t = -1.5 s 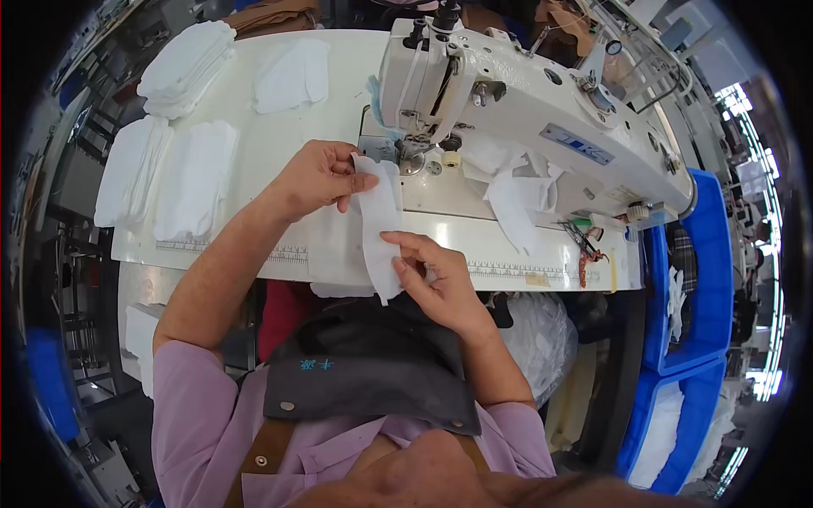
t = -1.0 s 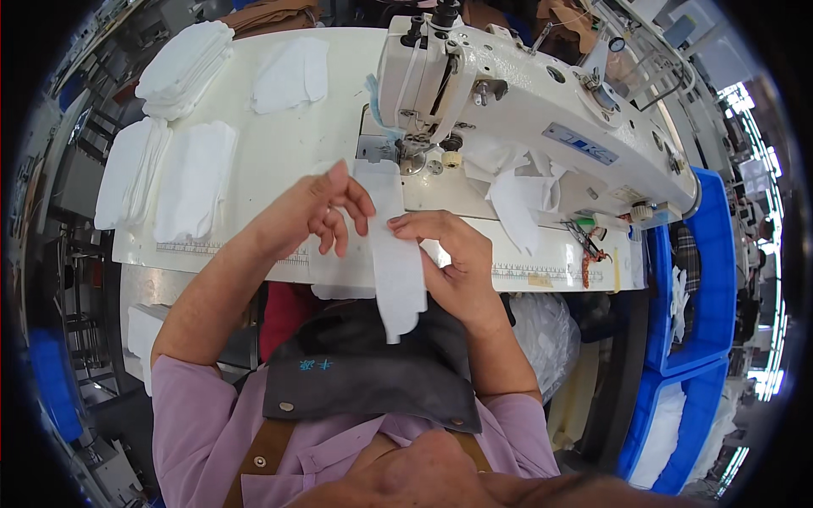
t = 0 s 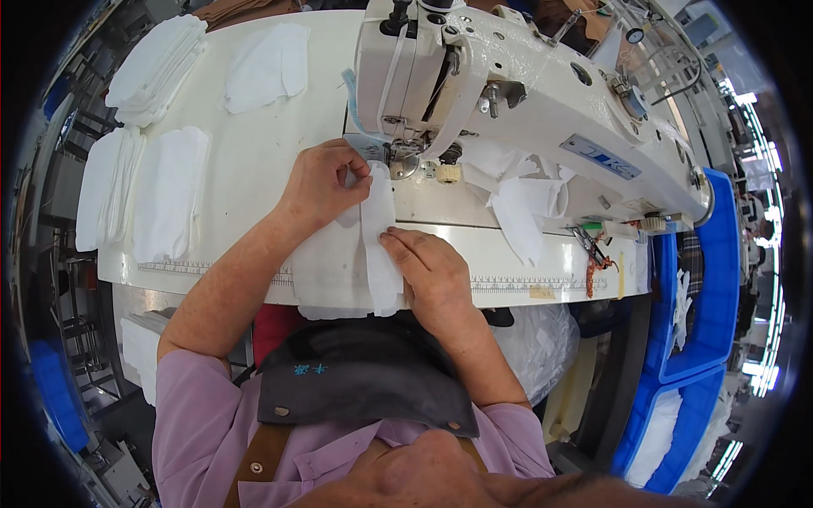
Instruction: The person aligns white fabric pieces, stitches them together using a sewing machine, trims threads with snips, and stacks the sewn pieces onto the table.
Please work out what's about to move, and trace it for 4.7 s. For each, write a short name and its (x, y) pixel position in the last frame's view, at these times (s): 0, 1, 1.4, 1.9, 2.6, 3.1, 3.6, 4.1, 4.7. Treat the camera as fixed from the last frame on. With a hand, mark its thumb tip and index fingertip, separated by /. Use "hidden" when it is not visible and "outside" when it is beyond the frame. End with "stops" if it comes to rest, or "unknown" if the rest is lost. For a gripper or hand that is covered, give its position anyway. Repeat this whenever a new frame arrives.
narrow white fabric strip: (379, 239) (380, 237) (378, 216) (376, 214) (376, 210) (376, 210) (379, 206) (373, 167) (363, 126)
thin white fabric panel: (337, 248) (339, 245) (339, 225) (336, 223) (337, 203) (336, 203) (340, 200) (335, 165) (336, 123)
left hand: (364, 184)/(357, 178) (369, 207)/(377, 190) (370, 189)/(381, 166) (365, 198)/(376, 164) (358, 264)/(372, 257) (357, 272)/(370, 264) (364, 270)/(376, 253) (377, 221)/(386, 188) (373, 197)/(383, 170)
right hand: (402, 267)/(389, 237) (401, 262)/(390, 235) (400, 248)/(387, 214) (403, 255)/(383, 213) (386, 309)/(391, 274) (386, 309)/(389, 283) (391, 290)/(392, 269) (396, 260)/(393, 242) (393, 217)/(400, 181)

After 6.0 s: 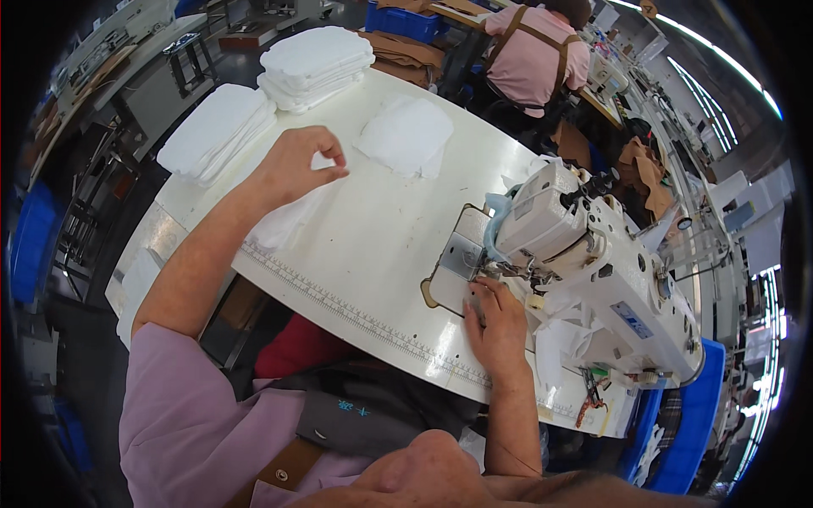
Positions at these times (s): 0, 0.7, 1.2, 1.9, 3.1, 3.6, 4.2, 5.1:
thin white fabric panel: (287, 210) (280, 187) (230, 130) (407, 307) (422, 306) (431, 321) (436, 309) (436, 309)
narrow white fabric strip: hidden hidden hidden hidden (546, 327) (549, 349) (431, 394) (438, 311)
left hand: (341, 177)/(335, 164) (278, 197)/(277, 194) (203, 105)/(219, 102) (417, 322)/(418, 314) (420, 337)/(463, 267) (439, 335)/(471, 287) (460, 368)/(477, 327) (456, 263)/(445, 252)
right hand: (470, 308)/(475, 289) (420, 320)/(419, 297) (278, 265)/(287, 216) (430, 363)/(447, 346) (536, 343)/(563, 325) (555, 352)/(563, 341) (435, 406)/(432, 397) (438, 357)/(435, 334)

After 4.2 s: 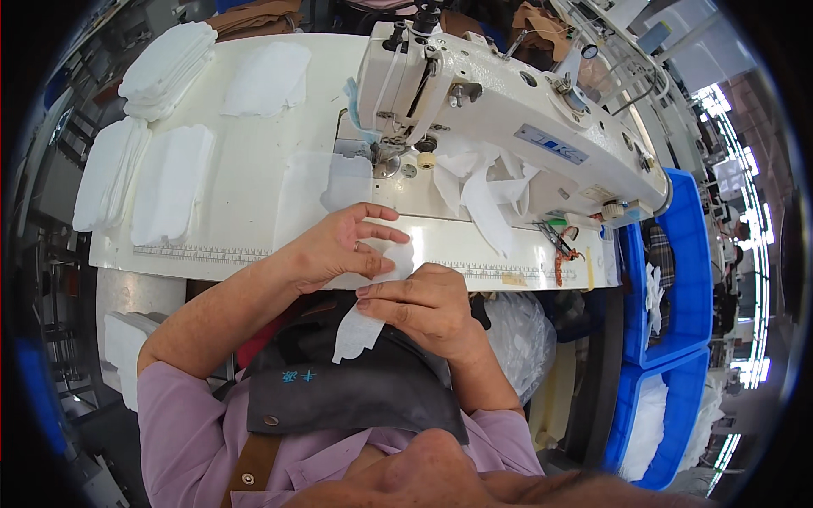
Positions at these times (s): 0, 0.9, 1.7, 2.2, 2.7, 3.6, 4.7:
thin white fabric panel: (324, 210) (324, 210) (324, 210) (322, 212) (329, 204) (330, 195) (337, 195)
narrow white fabric strip: (372, 302) (354, 217) (355, 217) (356, 215) (362, 206) (363, 200) (367, 201)
left hand: (389, 264)/(397, 220) (355, 170)/(342, 165) (355, 177)/(348, 171) (358, 170)/(361, 153) (367, 195)/(370, 167) (347, 252)/(358, 240) (347, 262)/(363, 250)
right hand: (379, 312)/(366, 304) (369, 264)/(354, 242) (370, 267)/(358, 243) (370, 266)/(358, 243) (379, 254)/(367, 229) (377, 257)/(376, 233) (378, 271)/(378, 254)

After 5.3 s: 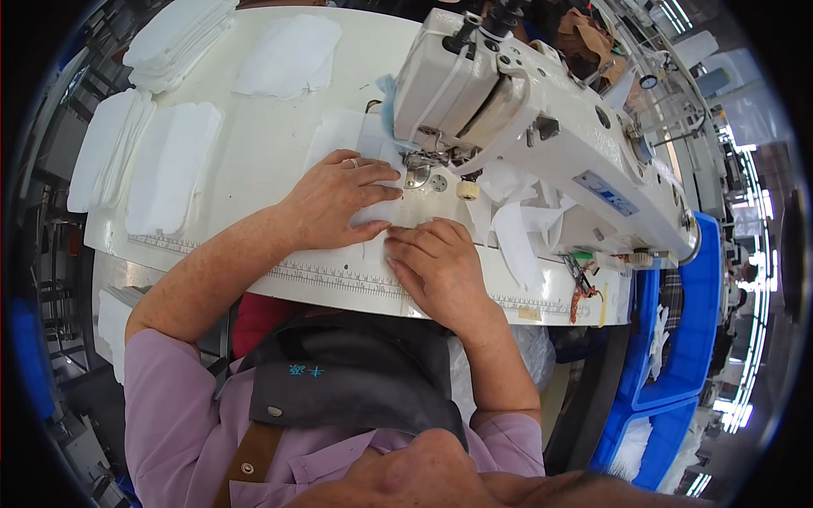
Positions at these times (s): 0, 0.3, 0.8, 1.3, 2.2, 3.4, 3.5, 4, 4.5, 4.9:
thin white fabric panel: (348, 168) (347, 144) (347, 116) (345, 57) (292, 59) stops
narrow white fabric strip: (384, 173) (378, 147) (373, 131) (376, 45) (321, 64) stops
thin white fabric panel: (173, 168) (173, 168) (173, 168) (173, 168) (184, 159) (182, 162) (178, 164) (165, 163) (212, 165) (301, 238)
left hand: (381, 224)/(393, 195) (372, 217)/(391, 187) (337, 115)/(320, 105) (336, 46)/(324, 41) (187, 188)/(182, 187) (175, 170)/(174, 166) (167, 166)/(167, 162) (126, 148)/(135, 143) (238, 189)/(238, 183) (331, 246)/(341, 191)
right hand: (395, 265)/(394, 249) (397, 234)/(398, 215) (396, 221)/(402, 192) (404, 219)/(405, 196) (283, 261)/(262, 235) (204, 184)/(201, 168) (213, 179)/(212, 165) (178, 243)/(173, 197) (251, 277)/(240, 223) (417, 303)/(421, 279)

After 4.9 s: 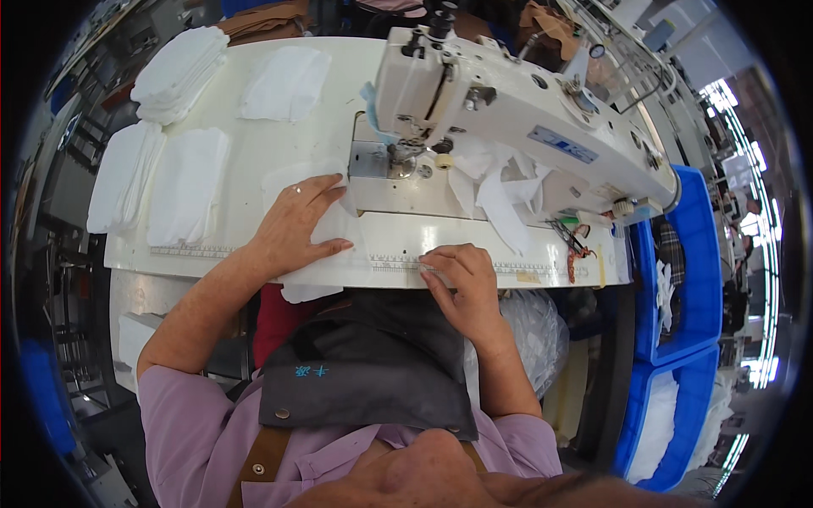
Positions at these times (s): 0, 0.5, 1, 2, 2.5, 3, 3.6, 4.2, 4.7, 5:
thin white fabric panel: (313, 231) (346, 232) (335, 229) (335, 229) (335, 229) (332, 233) (346, 213) (346, 209) (350, 199) (351, 198)
narrow white fabric strip: hidden (461, 191) (456, 198) (367, 229) (367, 232) (366, 231) (380, 220) (376, 213) (380, 203) (380, 206)
left hand: (340, 240)/(343, 190) (402, 257)/(426, 201) (431, 245)/(452, 206) (361, 179)/(354, 172) (363, 183)/(358, 177) (364, 188)/(366, 173) (378, 191)/(387, 170) (376, 188)/(383, 167) (370, 253)/(374, 243) (366, 250)/(372, 241)
right hand: (423, 279)/(423, 256) (457, 229)/(463, 214) (453, 234)/(457, 224) (378, 279)/(374, 269) (379, 283)/(371, 272) (380, 286)/(372, 273) (394, 267)/(383, 251) (388, 264)/(376, 248) (393, 268)/(393, 250) (385, 287)/(386, 261)

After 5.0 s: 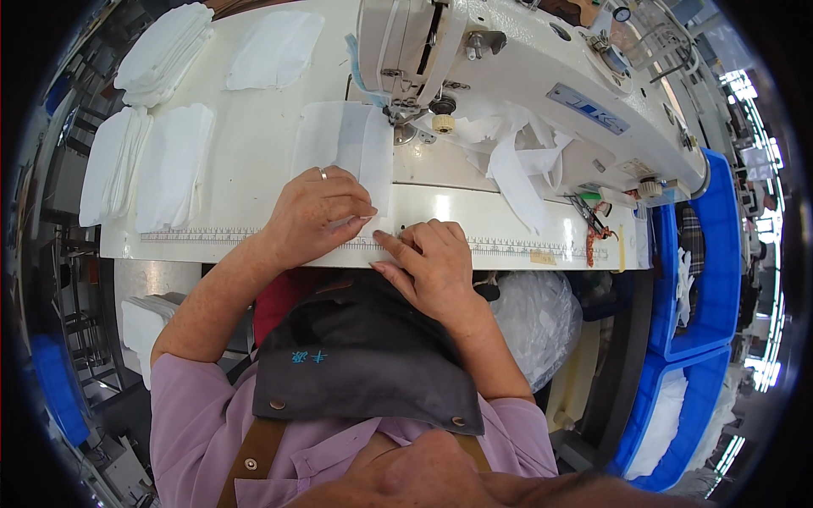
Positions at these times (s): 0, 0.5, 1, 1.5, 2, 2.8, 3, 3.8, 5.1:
thin white fabric panel: (338, 168) (338, 165) (336, 155) (336, 115) (343, 85) (275, 49) stops
narrow white fabric strip: (376, 174) (374, 173) (375, 160) (369, 119) (367, 100) (303, 47) stops
thin white fabric panel: (174, 166) (174, 166) (174, 166) (174, 166) (174, 166) (174, 166) (174, 166) (171, 168) (339, 195)
left hand: (360, 224)/(366, 215) (359, 236)/(372, 222) (370, 190)/(381, 163) (369, 184)/(383, 158) (336, 98)/(327, 82) (240, 45)/(233, 26) (226, 79)/(218, 70) (186, 168)/(186, 165) (361, 215)/(370, 170)
right hand: (381, 265)/(381, 237) (384, 264)/(383, 238) (386, 246)/(384, 226) (392, 199)/(392, 179) (392, 177)/(395, 152) (397, 173)/(396, 149) (400, 171)/(397, 147) (205, 216)/(186, 176) (498, 193)/(524, 168)

